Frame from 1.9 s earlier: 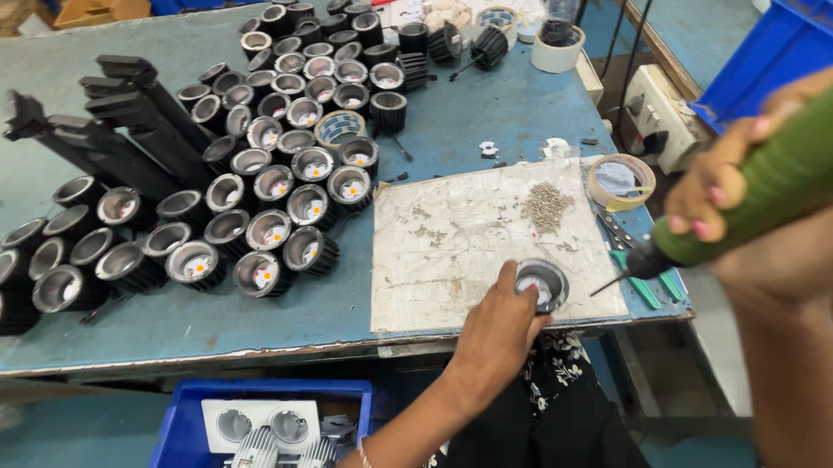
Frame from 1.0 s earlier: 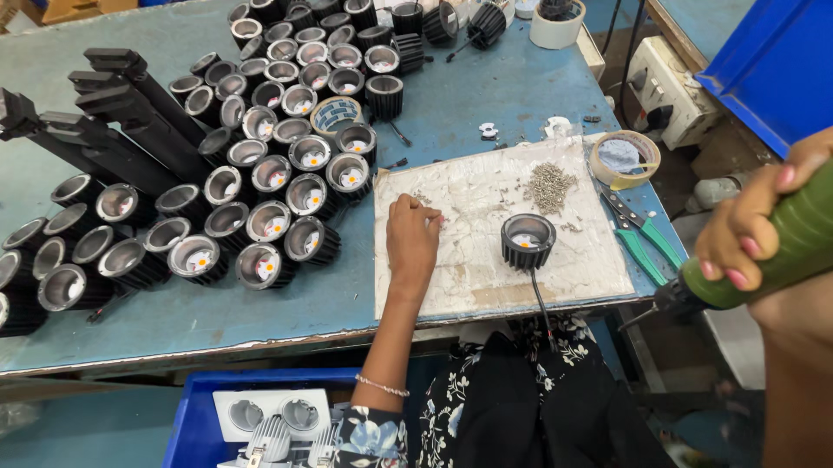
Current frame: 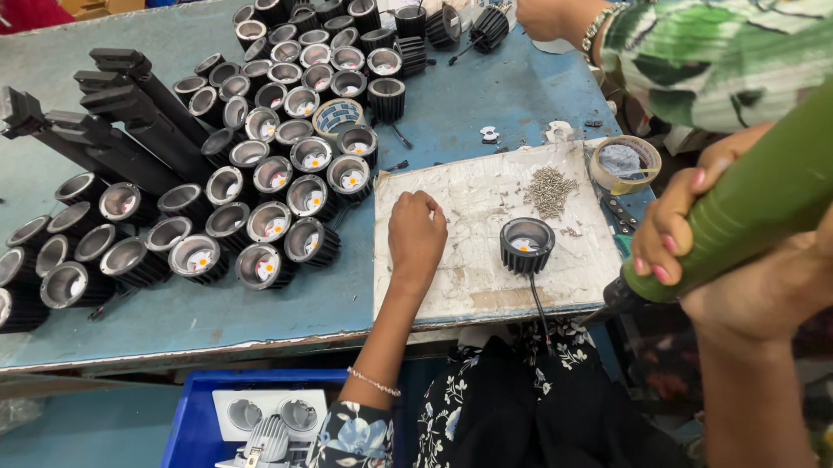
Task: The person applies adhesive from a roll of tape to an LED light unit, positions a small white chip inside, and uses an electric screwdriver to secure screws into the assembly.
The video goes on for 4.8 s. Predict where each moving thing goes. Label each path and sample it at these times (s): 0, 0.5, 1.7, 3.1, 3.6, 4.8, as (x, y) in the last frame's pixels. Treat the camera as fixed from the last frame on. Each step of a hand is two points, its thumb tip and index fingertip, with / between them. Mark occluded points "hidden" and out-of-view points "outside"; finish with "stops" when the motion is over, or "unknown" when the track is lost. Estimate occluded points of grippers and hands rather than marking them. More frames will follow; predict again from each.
green electric screwdriver: (742, 202) (742, 197) (762, 243) outside (776, 218) (663, 163)
black finned LED light housing with cable: (526, 246) (526, 246) (526, 246) (526, 278) (527, 291) (533, 288)
left hand: (437, 212)/(432, 211) (516, 296)/(515, 292) (563, 347)/(546, 322) (541, 309)/(509, 241) (545, 321)/(525, 286) (527, 317)/(523, 292)
right hand: outside/(704, 181) outside/(712, 179) outside/(741, 209) outside/(783, 210) outside/(779, 200) (722, 176)/(639, 154)

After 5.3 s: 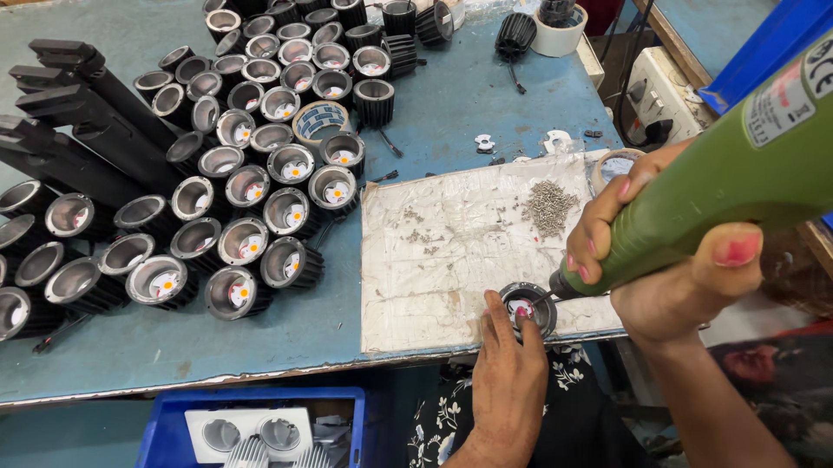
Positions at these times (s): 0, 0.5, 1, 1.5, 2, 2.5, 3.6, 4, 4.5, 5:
green electric screwdriver: hidden hidden (639, 177) (681, 188) (690, 196) hidden (671, 210) (697, 260) hidden hidden
left hand: (519, 344)/(515, 319) (518, 346)/(515, 313) (520, 343)/(516, 310) (522, 341)/(514, 310) (531, 341)/(517, 308) (548, 339)/(499, 289) (543, 344)/(523, 281) (548, 345)/(518, 287) (545, 342)/(517, 284) (557, 354)/(526, 293)
right hand: (754, 244)/(640, 186) (765, 239)/(641, 179) (687, 233)/(606, 192) (697, 232)/(604, 190) (692, 264)/(580, 191) (806, 270)/(629, 178) (722, 320)/(574, 248) (684, 332)/(548, 296) (737, 275)/(555, 246) outside

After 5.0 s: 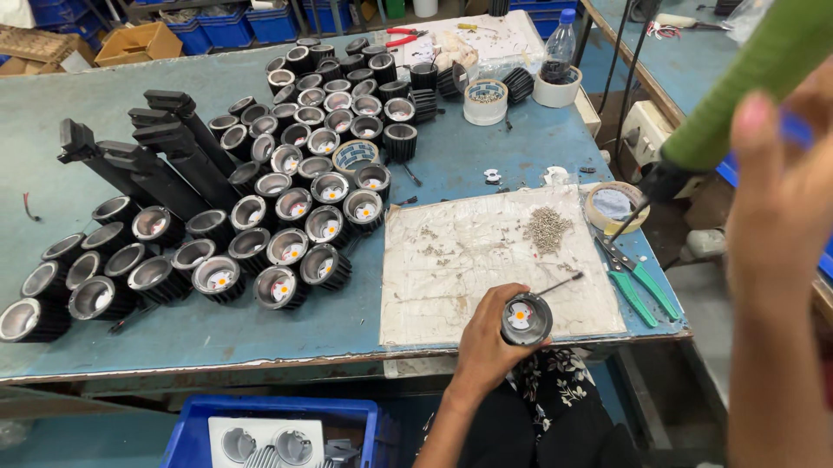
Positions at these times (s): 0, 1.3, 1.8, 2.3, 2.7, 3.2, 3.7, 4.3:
green electric screwdriver: (742, 85) (658, 62) stops
black finned LED light housing with cable: (525, 320) (547, 326) (538, 320) (542, 322) (524, 300) (529, 296) stops
left hand: (551, 344)/(524, 290) (595, 346)/(534, 289) (541, 341)/(536, 299) (564, 357)/(539, 294) (544, 327)/(516, 274) (532, 321)/(531, 286) (545, 322)/(534, 297) (548, 324)/(538, 298)
right hand: (737, 140)/(735, 135) (603, 309)/(578, 305) (571, 302)/(556, 292) (554, 296)/(555, 298) (541, 300)/(546, 292) (539, 326)/(541, 313) (514, 215)/(506, 206) (457, 197)/(464, 195)

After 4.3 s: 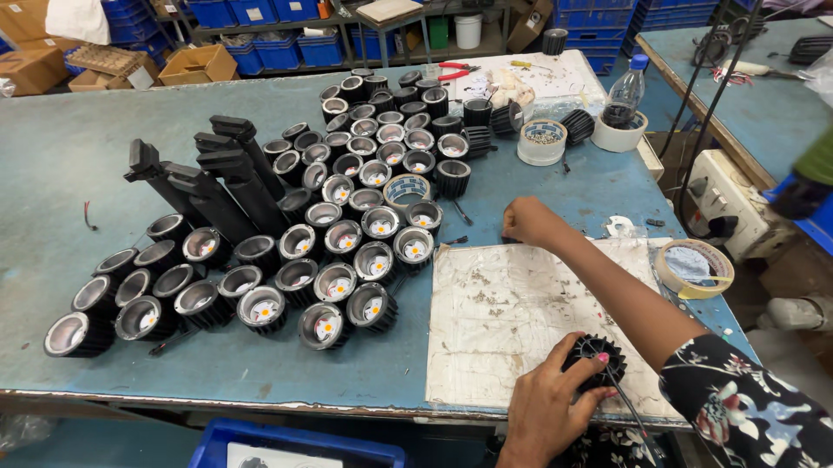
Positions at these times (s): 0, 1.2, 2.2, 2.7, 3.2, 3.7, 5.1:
left hand: (614, 395)/(602, 363) (605, 391)/(599, 360) (601, 392)/(596, 370) (592, 356)/(596, 345) (595, 354)/(597, 346) stops
right hand: (504, 234)/(511, 233) (623, 355)/(619, 340) (616, 369)/(610, 354) (613, 374)/(609, 357) (620, 371)/(603, 354) (626, 372)/(609, 358) (598, 264)/(601, 259)

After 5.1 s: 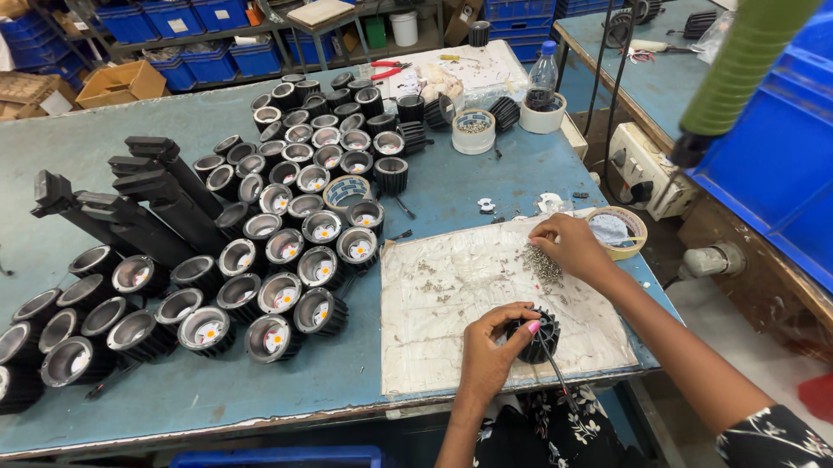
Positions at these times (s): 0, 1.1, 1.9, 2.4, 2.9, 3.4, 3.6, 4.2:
green electric screwdriver: (742, 68) (742, 68) (747, 49) (639, 52) (558, 49) (627, 67) (650, 74) (677, 85)
right hand: (532, 243)/(535, 237) (566, 221)/(567, 215) (639, 212)/(640, 212) (566, 217)/(570, 219) (510, 199)/(527, 196) (546, 215)/(568, 204) (569, 227)/(585, 220) (585, 238)/(586, 232)

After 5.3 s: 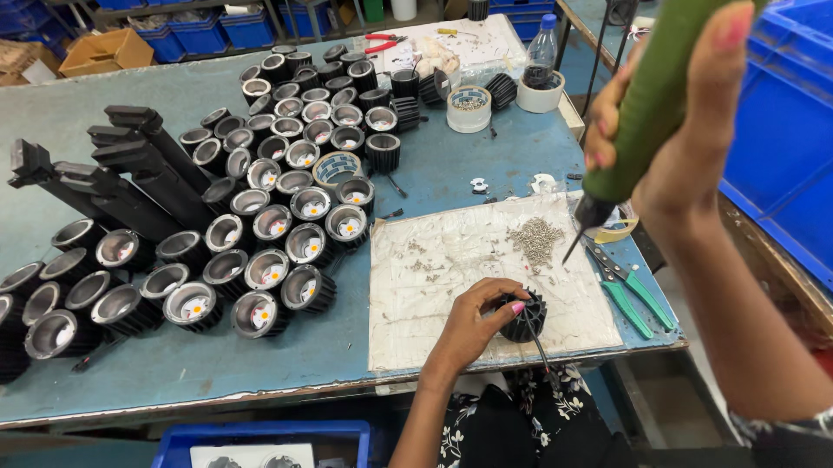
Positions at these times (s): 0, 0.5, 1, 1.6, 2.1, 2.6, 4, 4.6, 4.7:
green electric screwdriver: (651, 104) (616, 127) (606, 128) (610, 130) (605, 131) (602, 129) (808, 147) (797, 145) (801, 148)
black finned LED light housing with cable: (519, 316) (522, 315) (522, 315) (521, 313) (521, 315) (520, 314) (542, 319) stops
left hand: (520, 308)/(523, 300) (525, 308)/(527, 300) (524, 307)/(526, 298) (536, 344)/(525, 303) (535, 344)/(526, 306) (532, 342)/(523, 302) (459, 345)/(441, 308) (451, 348)/(443, 316) (450, 346)/(443, 317)
right hand: (735, 60)/(636, 101) (655, 134)/(573, 166) (632, 149)/(561, 175) (635, 152)/(566, 178) (631, 147)/(559, 169) (626, 147)/(557, 172) outside/(740, 174) outside/(738, 175) outside/(743, 177)

